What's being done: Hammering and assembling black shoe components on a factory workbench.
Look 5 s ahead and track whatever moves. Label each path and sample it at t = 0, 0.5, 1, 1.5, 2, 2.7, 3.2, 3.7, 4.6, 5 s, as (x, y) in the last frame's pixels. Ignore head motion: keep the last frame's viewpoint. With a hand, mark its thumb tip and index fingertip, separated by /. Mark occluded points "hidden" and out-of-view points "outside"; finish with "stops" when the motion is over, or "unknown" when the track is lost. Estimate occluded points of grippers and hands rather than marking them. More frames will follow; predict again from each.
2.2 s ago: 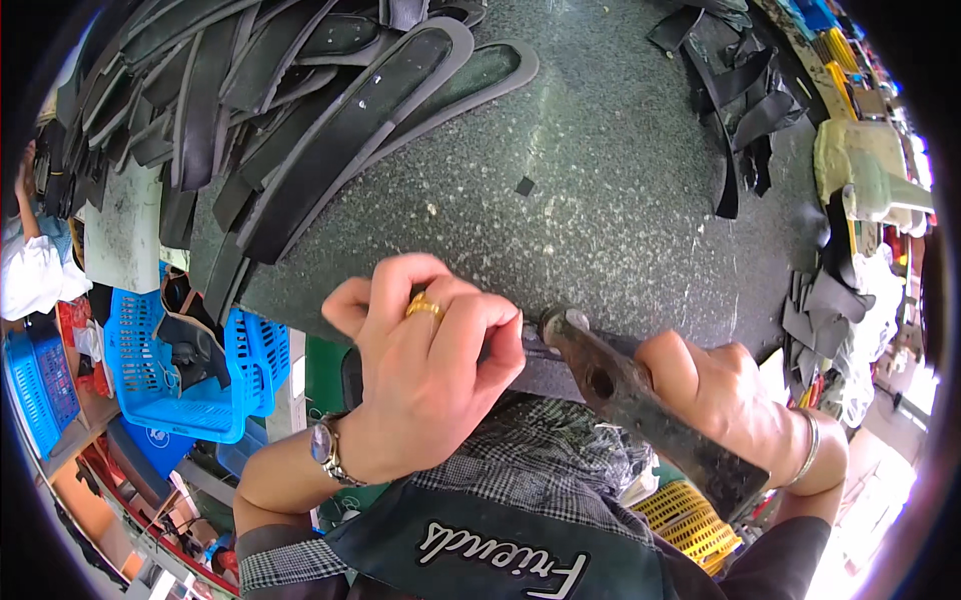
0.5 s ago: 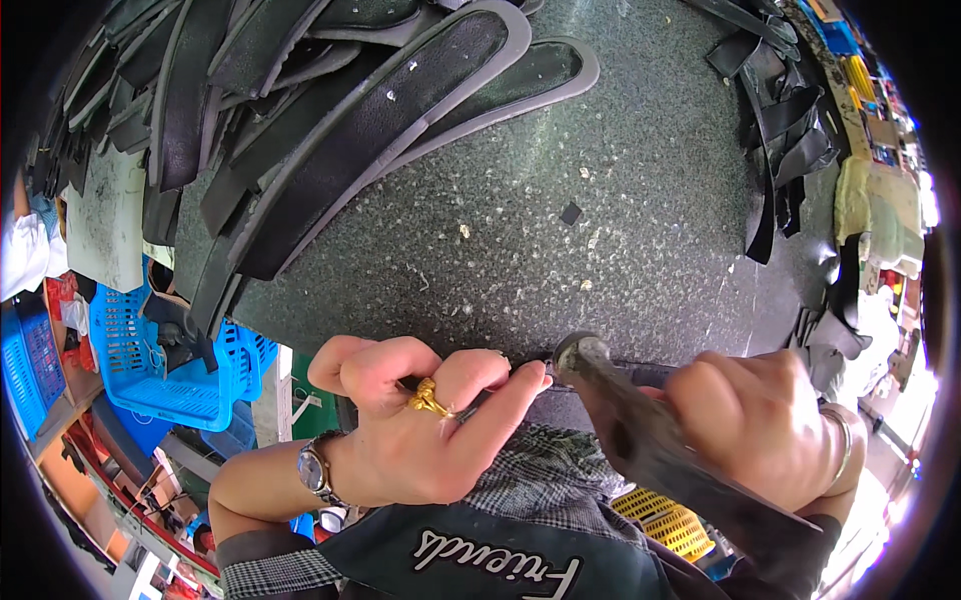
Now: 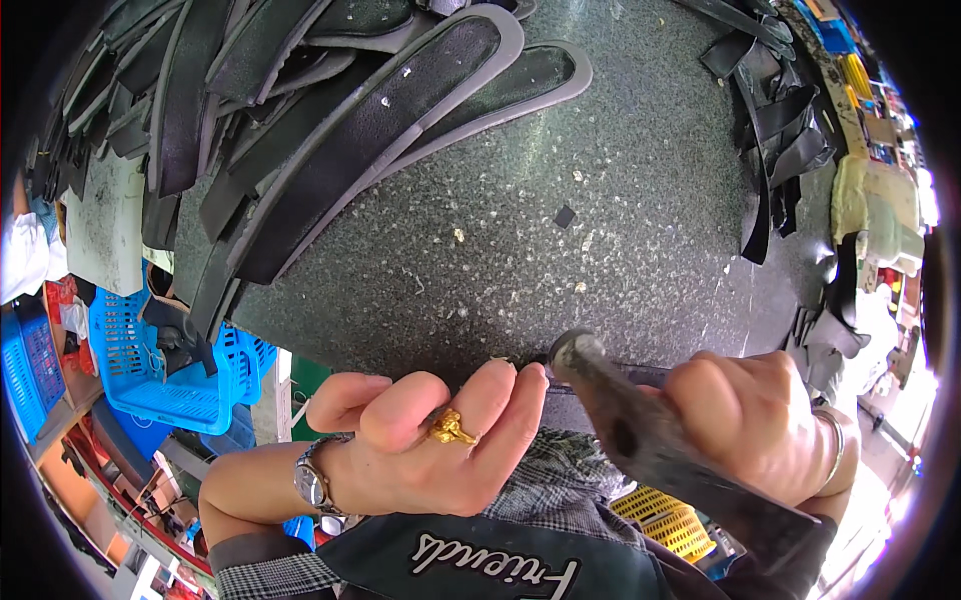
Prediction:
metal cobbler's hammer: (646, 447) (630, 430) (632, 440) (635, 413) (634, 423) (664, 426) (659, 412) (660, 420) (670, 373) (787, 207)
black leather strip: (556, 379) (544, 372) (550, 374) (551, 372) (554, 370) (607, 409) (613, 428) (600, 419) stops
left hand: (478, 399)/(525, 383) (499, 391)/(522, 378) (505, 397)/(527, 382) (506, 395)/(523, 380) (499, 391)/(524, 384) (547, 362)/(562, 339) (540, 390)/(551, 389) (528, 383)/(548, 377) (528, 399)/(554, 386) (548, 401)/(572, 381)
right hand: (647, 419)/(672, 406) (649, 412)/(659, 393) (659, 407)/(677, 411) (651, 398)/(673, 395) (655, 392)/(675, 396) (664, 422)/(699, 417) (667, 404)/(695, 388) (668, 396)/(707, 386) (675, 388)/(707, 362) (780, 243)/(800, 218)

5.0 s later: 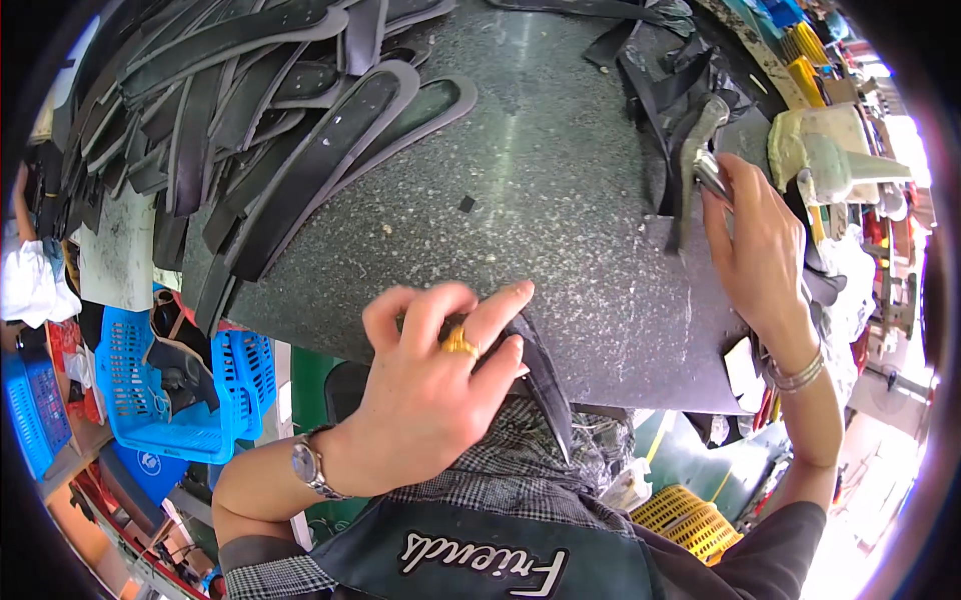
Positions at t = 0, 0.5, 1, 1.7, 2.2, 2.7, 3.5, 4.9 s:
metal cobbler's hammer: (701, 162) (701, 187) (701, 187) (701, 187) (701, 187) (701, 187) (685, 182) (737, 242)
black leather strip: (544, 382) (599, 430) (860, 392) (520, 337) (539, 328) (571, 320) (598, 327) (590, 366)
grey rounded backing piece: hidden hidden (615, 437) (500, 315) (529, 310) (573, 302) (599, 315) (593, 355)
left hand: (500, 377)/(512, 350) (577, 446)/(576, 419) (552, 458)/(595, 450) (457, 396)/(485, 373) (468, 403)/(474, 369) (516, 416)/(522, 351) (580, 388)/(599, 336) (597, 336)/(612, 290)
right hand: (705, 198)/(717, 168) (630, 475)/(610, 455) (866, 392)/(811, 378) (536, 322)/(567, 340) (582, 322)/(614, 336) (670, 295)/(713, 305) (700, 234)/(718, 188) (741, 274)/(759, 252)

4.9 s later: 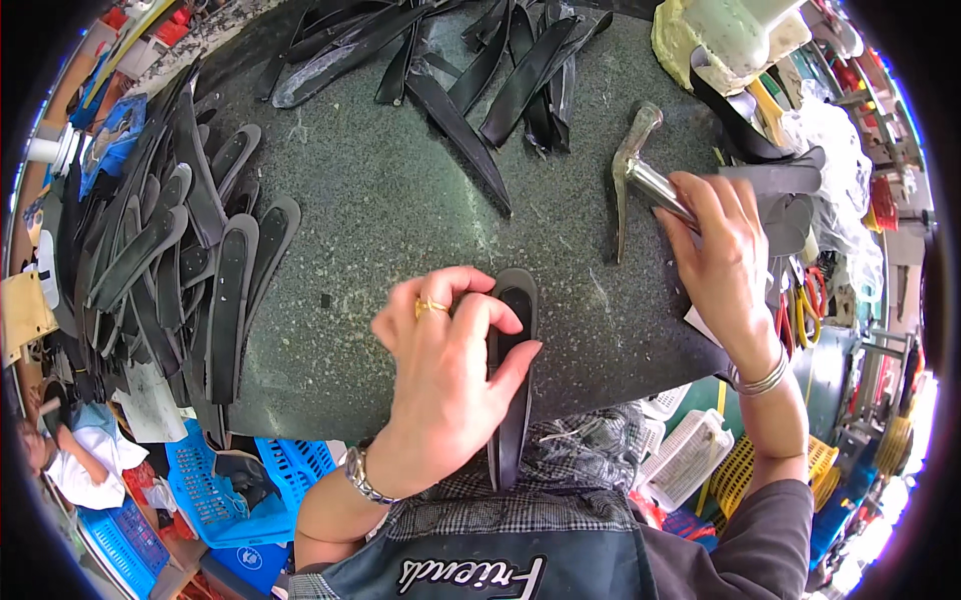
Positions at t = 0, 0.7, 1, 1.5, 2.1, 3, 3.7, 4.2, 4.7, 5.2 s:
metal cobbler's hammer: (649, 180) (666, 195) (666, 195) (666, 195) (666, 195) (666, 195) (666, 195) (666, 195) (678, 187) (546, 337)
black leather strip: (512, 387) (509, 385) (513, 390) (497, 392) (513, 401) (415, 373) (423, 367) (418, 391) (452, 423) (451, 409)
grey rounded backing piece: (512, 375) (507, 373) (512, 378) (506, 383) (526, 382) (450, 418) (452, 426) (446, 421) (436, 411) (459, 424)
left hand: (521, 351)/(500, 308) (509, 344)/(468, 264) (516, 347)/(481, 280) (484, 347)/(490, 314) (489, 379)/(488, 331) (395, 386)/(388, 378) (408, 407)/(405, 377) (411, 400)/(395, 362) (387, 398)/(385, 370) (402, 436)/(433, 408)
right hand: (674, 211)/(679, 178) (517, 309)/(521, 261) (516, 296)/(521, 274) (540, 308)/(522, 282) (541, 357)/(524, 258) (485, 408)/(467, 397) (492, 440)/(449, 417) (488, 462)/(474, 432) (685, 204)/(675, 148) (529, 374)/(521, 340)

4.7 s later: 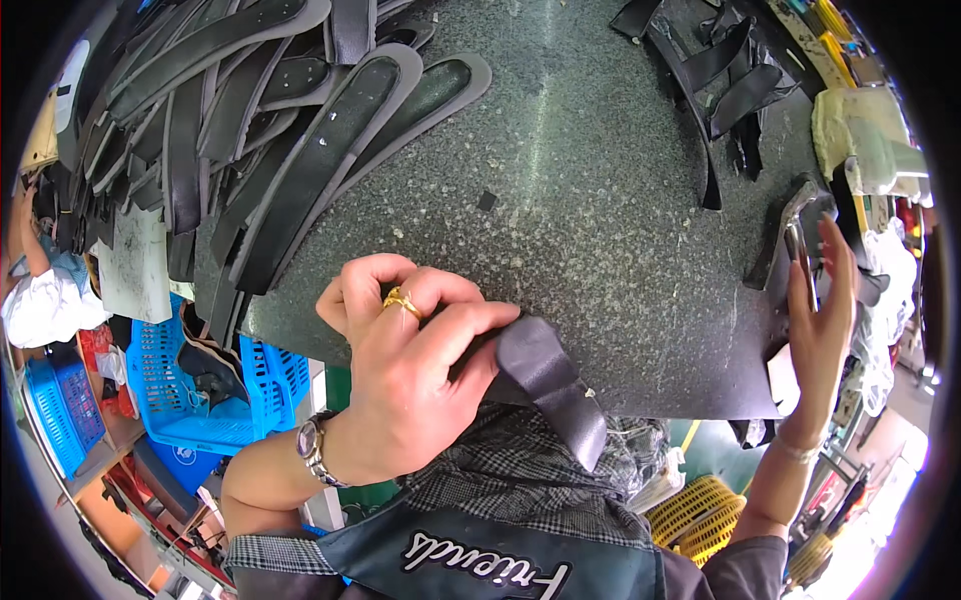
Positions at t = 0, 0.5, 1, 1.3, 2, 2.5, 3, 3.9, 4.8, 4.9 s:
metal cobbler's hammer: (797, 252) (702, 339) (626, 390) (622, 409) (623, 408) (608, 451) (604, 450) (626, 430) (628, 417) (628, 420)
black leather strip: (563, 397) (553, 379) (550, 382) (553, 403) (561, 411) (550, 389) (538, 366) (529, 347) (539, 362) (539, 364)
grey rounded backing piece: (547, 378) (557, 398) (535, 382) (534, 381) (549, 387) (548, 410) (541, 401) (541, 394) (541, 388) (542, 386)
left hand: (479, 344)/(507, 312) (476, 394)/(534, 372) (474, 356)/(492, 307) (502, 356)/(510, 311) (495, 361)/(510, 337) (507, 349)/(521, 325) (502, 333)/(498, 329) (480, 363)/(500, 335) (487, 377)/(514, 345) (490, 377)/(514, 345)
right hand: (800, 269)/(813, 222) (684, 370)/(694, 334) (624, 398)/(655, 378) (628, 394)/(654, 390) (629, 386)/(657, 382) (626, 412)/(656, 424) (623, 421)/(658, 429) (642, 417)/(663, 403) (636, 412)/(661, 391) (642, 398)/(660, 385)

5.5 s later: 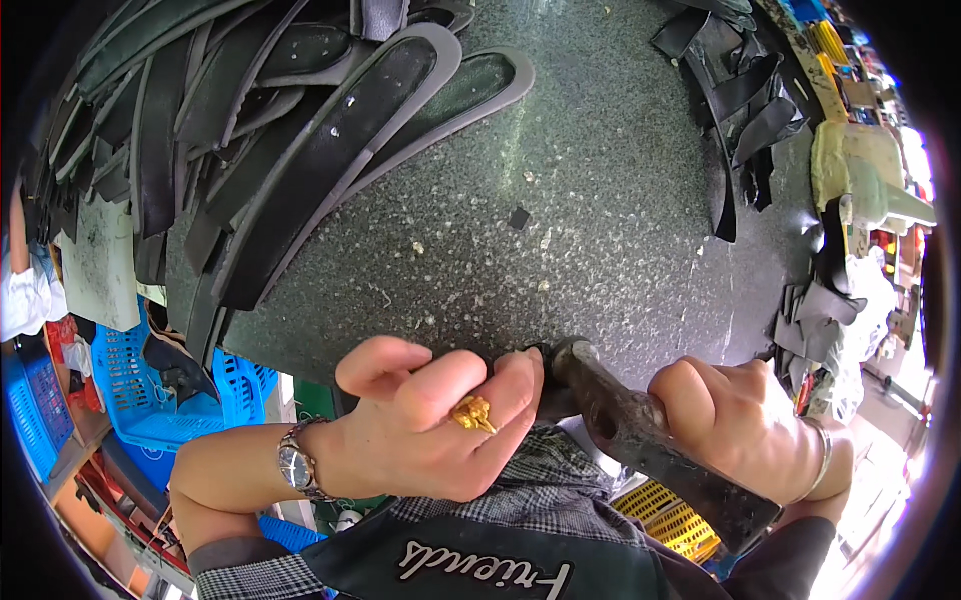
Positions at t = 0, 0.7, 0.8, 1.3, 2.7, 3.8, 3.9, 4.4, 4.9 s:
metal cobbler's hammer: (631, 430) (621, 422) (635, 412) (629, 429) (636, 444) (633, 420) (658, 411) (653, 386) (782, 272)
black leather strip: (551, 382) (560, 410) (581, 422) (576, 432) (568, 432) (551, 380) (547, 375) (551, 376) (563, 424)
grey rounded backing piece: (556, 406) (553, 408) (558, 400) (568, 418) (563, 420) (564, 428) (554, 419) (555, 417) (551, 403)
left hand: (489, 395)/(518, 378) (488, 395)/(518, 365) (490, 391)/(520, 363) (490, 400)/(526, 379) (507, 371)/(510, 375) (500, 425)/(531, 400) (493, 428)/(527, 402) (503, 439)/(522, 402) (528, 387)/(521, 312)
right hand: (660, 409)/(678, 408) (656, 406)/(675, 402) (660, 411)/(684, 407) (631, 413)/(662, 409) (629, 448)/(653, 421) (647, 405)/(673, 398) (655, 404)/(666, 377) (637, 410)/(681, 392) (762, 290)/(776, 297)

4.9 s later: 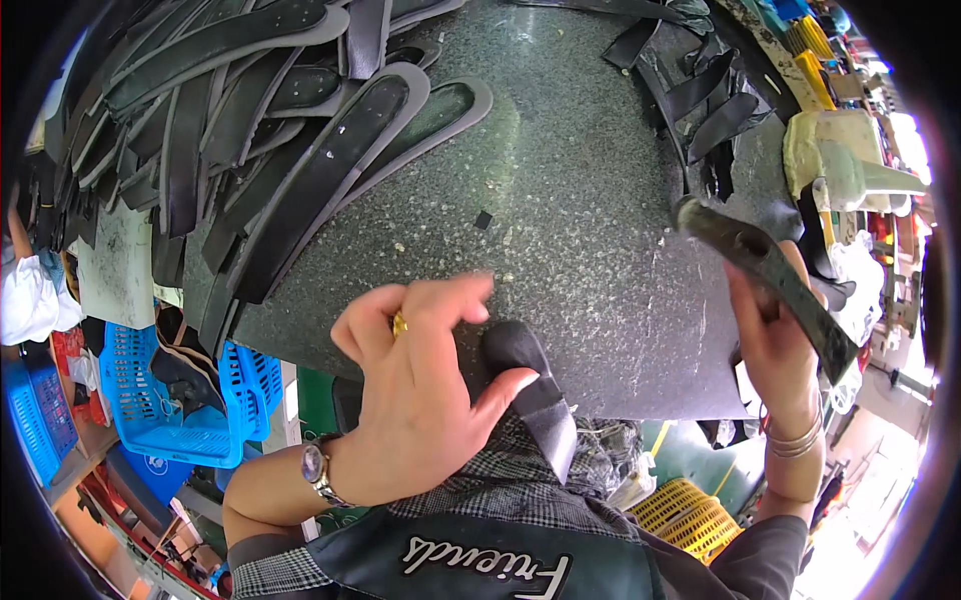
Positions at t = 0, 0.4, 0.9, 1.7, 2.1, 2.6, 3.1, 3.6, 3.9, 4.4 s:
metal cobbler's hammer: (758, 262) (768, 257) (768, 266) (779, 273) (779, 273) (779, 273) (779, 273) (773, 270) (766, 279) (671, 324)
black leather strip: (544, 412) (548, 405) (566, 304) (553, 377) (545, 374) (596, 364) hidden hidden hidden hidden
grey rounded backing piece: (530, 390) (544, 397) (556, 306) (551, 369) (543, 366) (580, 355) (502, 275) (402, 181) (346, 132) (346, 132)
black leather strip with glue smear: hidden (600, 1) (600, 1) (600, 1) (600, 1) (600, 1) (600, 1) (673, 142) (587, 289) (580, 294)
left hand: (511, 378)/(497, 302) (532, 367)/(534, 330) (439, 317)/(500, 292) (518, 448)/(556, 416) (513, 443)/(564, 412) (546, 442)/(543, 343) (456, 46)/outside (545, 179)/(541, 142) (479, 369)/(485, 325) (519, 344)/(546, 311)
right hand: (735, 278)/(749, 284) (767, 268)/(784, 256) (763, 313)/(768, 289) (589, 415)/(565, 352) (666, 317)/(648, 262) (641, 325)/(630, 297) (734, 228)/(729, 207) (770, 293)/(787, 249) (768, 316)/(781, 270) (676, 360)/(685, 329)

